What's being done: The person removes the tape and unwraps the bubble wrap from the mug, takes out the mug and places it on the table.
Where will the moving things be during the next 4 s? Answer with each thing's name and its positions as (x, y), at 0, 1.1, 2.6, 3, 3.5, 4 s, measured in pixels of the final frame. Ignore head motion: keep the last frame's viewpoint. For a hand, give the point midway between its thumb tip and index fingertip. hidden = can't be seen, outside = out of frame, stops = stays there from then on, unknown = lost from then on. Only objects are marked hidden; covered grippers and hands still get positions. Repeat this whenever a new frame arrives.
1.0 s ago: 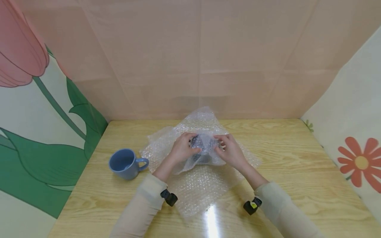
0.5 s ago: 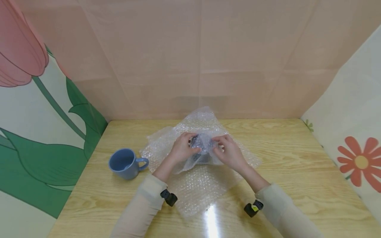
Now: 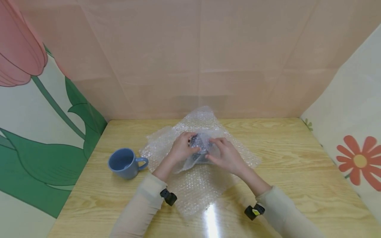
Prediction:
clear bubble wrap sheet: (201, 153) (202, 152) (206, 153) stops
right hand: (215, 148) (220, 149) (239, 145) (248, 145) (255, 146) (262, 149)

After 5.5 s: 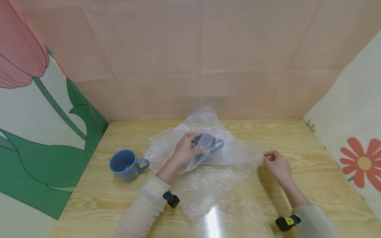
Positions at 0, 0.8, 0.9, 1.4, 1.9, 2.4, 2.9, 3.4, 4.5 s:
right hand: (273, 157) (273, 146) (272, 145) (268, 139) (258, 137) (243, 140) (231, 144) (225, 144) (221, 145)

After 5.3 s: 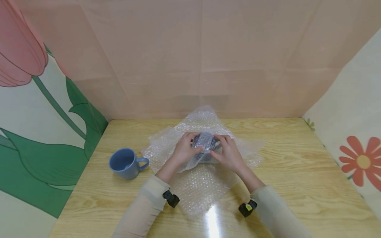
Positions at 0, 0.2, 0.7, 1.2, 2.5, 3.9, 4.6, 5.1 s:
left hand: (208, 140) (208, 140) (208, 142) (207, 144) (206, 145) (203, 134) (193, 125) (190, 121)

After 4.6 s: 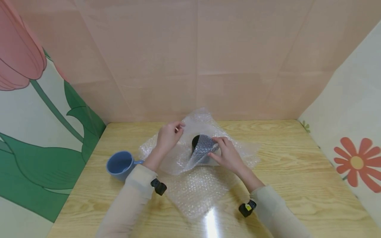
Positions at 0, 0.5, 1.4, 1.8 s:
left hand: (190, 127) (187, 124) (179, 120) unknown

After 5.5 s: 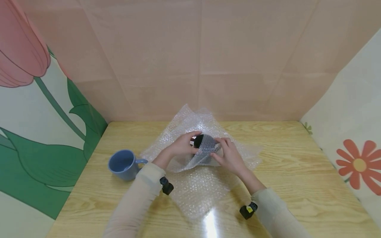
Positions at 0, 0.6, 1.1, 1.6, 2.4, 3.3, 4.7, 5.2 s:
clear bubble wrap sheet: (201, 152) (202, 153) (203, 153) (203, 153) (204, 156) (200, 166) stops
right hand: (221, 147) (221, 146) (224, 143) (225, 141) (227, 146) (230, 157) (230, 175) (232, 183)

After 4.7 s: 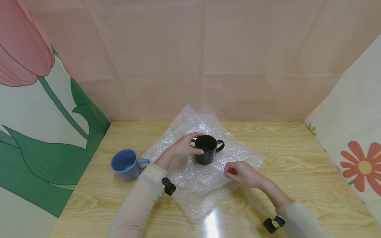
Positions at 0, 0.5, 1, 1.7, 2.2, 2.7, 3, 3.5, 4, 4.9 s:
right hand: (232, 176) (234, 184) (235, 189) (234, 192) (231, 186) (232, 170) (231, 161) (232, 150) (230, 143) (226, 142)

